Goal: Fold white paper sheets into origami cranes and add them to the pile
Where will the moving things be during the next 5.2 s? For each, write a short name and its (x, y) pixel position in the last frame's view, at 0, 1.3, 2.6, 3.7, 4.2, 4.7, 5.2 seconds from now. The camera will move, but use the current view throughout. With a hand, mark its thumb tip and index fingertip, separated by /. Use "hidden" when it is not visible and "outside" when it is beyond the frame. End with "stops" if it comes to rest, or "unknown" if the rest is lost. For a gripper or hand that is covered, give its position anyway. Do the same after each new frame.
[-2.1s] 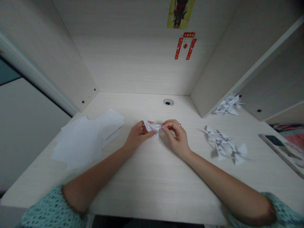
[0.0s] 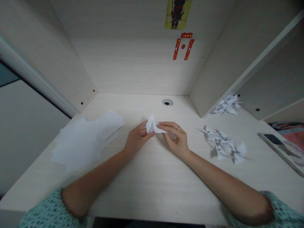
partly folded white paper crane: (153, 127) (154, 128) (152, 127) (157, 131) (155, 132) stops
left hand: (155, 134)/(151, 121) (153, 133)/(151, 121) (150, 128)/(152, 127) (158, 140)/(158, 129) (155, 137)/(157, 129) (158, 141)/(159, 134) (158, 142)/(160, 138)
right hand: (163, 132)/(157, 127) (159, 134)/(156, 125) (157, 135)/(159, 119) (157, 134)/(157, 127) (157, 134)/(155, 129) stops

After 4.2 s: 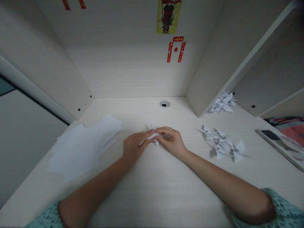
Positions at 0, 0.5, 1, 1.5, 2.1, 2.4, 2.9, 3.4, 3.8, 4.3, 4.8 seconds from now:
left hand: (153, 140)/(155, 132) (157, 144)/(157, 137) (157, 145)/(158, 141) (153, 138)/(148, 124) (152, 137)/(155, 135) (152, 137)/(154, 138) (152, 136)/(154, 136) (153, 136)/(152, 131) (152, 134)/(150, 128) (155, 138)/(155, 133) (154, 136)/(155, 138)

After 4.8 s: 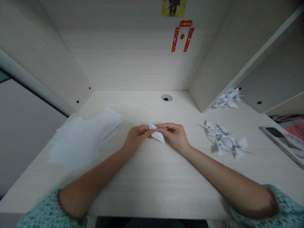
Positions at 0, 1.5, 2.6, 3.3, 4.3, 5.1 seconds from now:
partly folded white paper crane: (156, 132) (154, 133) (153, 135) (154, 133) (149, 132) (149, 133)
left hand: (155, 130)/(156, 133) (151, 128)/(149, 137) (148, 124)/(147, 135) (154, 129)/(153, 135) unknown
right hand: (157, 129)/(155, 127) (153, 134)/(155, 139) (152, 137)/(156, 142) (153, 133)/(157, 140) (151, 135)/(154, 143) (153, 139)/(161, 148)

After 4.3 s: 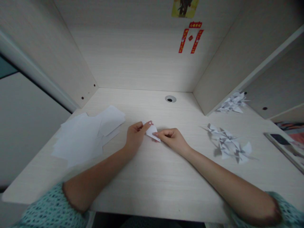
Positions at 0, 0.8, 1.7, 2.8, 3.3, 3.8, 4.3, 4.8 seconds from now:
partly folded white paper crane: (152, 131) (153, 132) (156, 129) (153, 129) (155, 131) (158, 124) stops
right hand: (155, 135)/(157, 143) (156, 138)/(163, 148) (154, 135)/(155, 141) (161, 131)/(160, 142) (160, 129)/(159, 134) (164, 126)/(162, 129) (160, 133)/(156, 122) (161, 130)/(158, 123)

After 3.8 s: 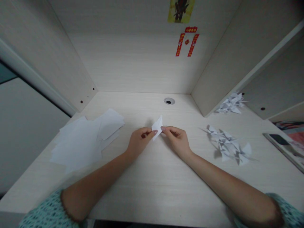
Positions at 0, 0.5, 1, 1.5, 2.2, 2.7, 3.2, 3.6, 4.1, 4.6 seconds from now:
left hand: (157, 132)/(152, 139) (153, 130)/(152, 131) (153, 132)/(155, 125) (154, 132)/(155, 128) (156, 133)/(156, 129) (157, 132)/(157, 131) (155, 131)/(155, 131) (155, 132)/(155, 130) stops
right hand: (163, 128)/(161, 132) (159, 136)/(155, 125) (160, 133)/(157, 126) (160, 134)/(157, 127) (161, 132)/(158, 128) (161, 131)/(158, 131) (162, 131)/(162, 126) (162, 132)/(159, 130) stops

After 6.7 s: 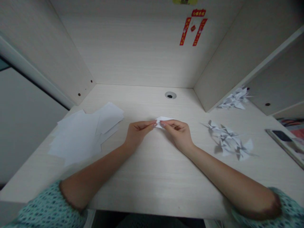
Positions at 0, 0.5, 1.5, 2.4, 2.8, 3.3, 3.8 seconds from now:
left hand: (157, 126)/(157, 122) (154, 123)/(154, 118) (155, 123)/(154, 118) (155, 123)/(153, 114) (157, 125)/(155, 118) stops

